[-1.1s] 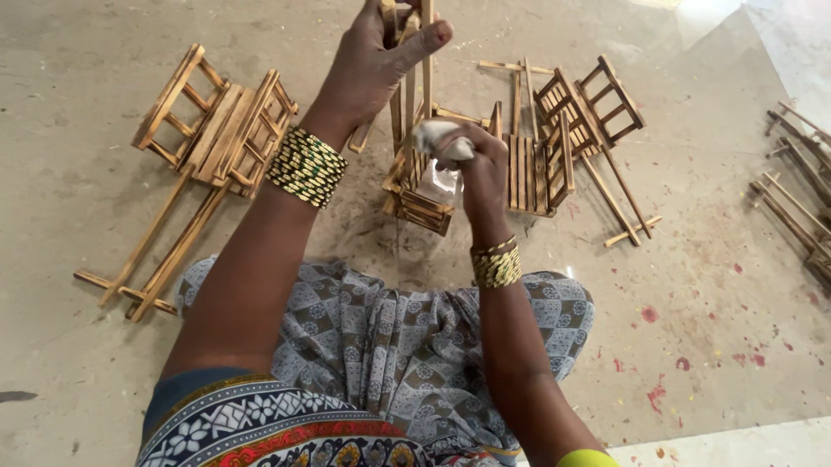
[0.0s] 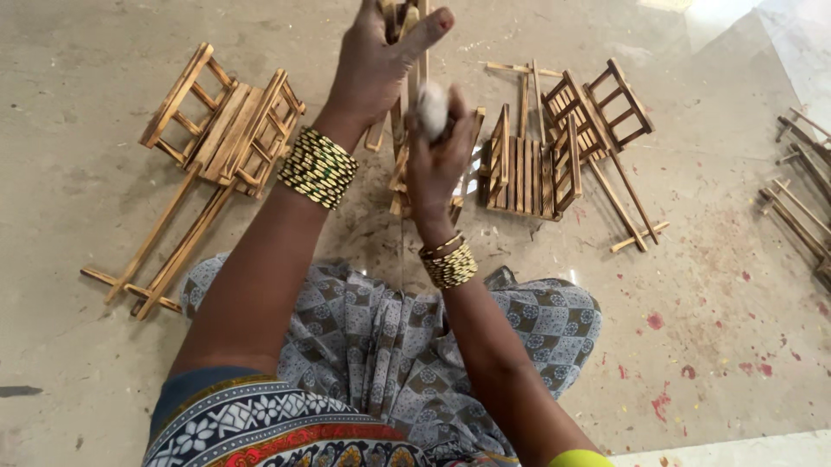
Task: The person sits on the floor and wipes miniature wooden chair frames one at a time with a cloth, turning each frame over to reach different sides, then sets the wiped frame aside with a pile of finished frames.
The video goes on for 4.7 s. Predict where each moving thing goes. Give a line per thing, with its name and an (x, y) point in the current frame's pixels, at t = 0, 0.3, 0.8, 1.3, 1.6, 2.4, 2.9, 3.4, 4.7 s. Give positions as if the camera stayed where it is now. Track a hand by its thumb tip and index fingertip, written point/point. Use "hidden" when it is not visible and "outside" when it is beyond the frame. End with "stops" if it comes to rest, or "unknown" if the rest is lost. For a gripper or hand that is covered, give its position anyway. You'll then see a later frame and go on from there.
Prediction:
miniature wooden cart frame with long poles: (410, 143) (414, 144) (409, 139) (424, 136) (440, 155) (428, 148) (413, 145) (425, 145) (422, 151)
small white wiping cloth: (432, 109) (423, 116) (423, 93) (375, 158) (467, 66) (446, 150) (416, 205) (443, 152) (409, 199)
left hand: (445, 25)/(419, 2) (443, 29)/(425, 6) outside (446, 19)/(415, 17) (459, 53)/(459, 25) (447, 128)/(419, 113) (385, 93)/(391, 102) (417, 98)/(412, 95) (402, 84)/(404, 87)
right hand: (414, 118)/(442, 96) (415, 121)/(437, 103) (415, 110)/(431, 97) (372, 155)/(385, 144) (453, 85)/(481, 52) (436, 150)/(448, 131) (410, 199)/(420, 193) (434, 161)/(438, 143) (407, 203)/(408, 199)

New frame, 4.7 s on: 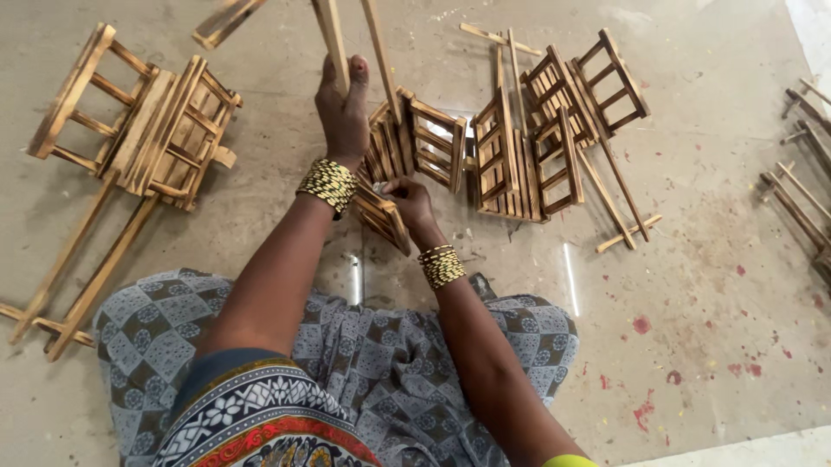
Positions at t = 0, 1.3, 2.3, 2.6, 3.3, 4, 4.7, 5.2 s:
miniature wooden cart frame with long poles: (387, 140) (387, 122) (402, 121) (373, 123) (375, 124) (373, 130) stops
small white wiping cloth: (383, 188) (426, 169) (442, 166) (423, 158) (425, 187) (446, 190) (420, 209) (403, 222)
left hand: (359, 62)/(363, 65) (411, 106)/(370, 83) (426, 137)/(391, 113) (400, 127)/(357, 107) (388, 130)/(353, 99) (387, 136)/(351, 106) stops
right hand: (381, 193)/(382, 187) (436, 184)/(435, 156) (441, 172)/(445, 155) (414, 168)/(418, 151) (414, 187)/(421, 181) (435, 189)/(437, 192) (391, 209)/(393, 199) (399, 209)/(411, 203)

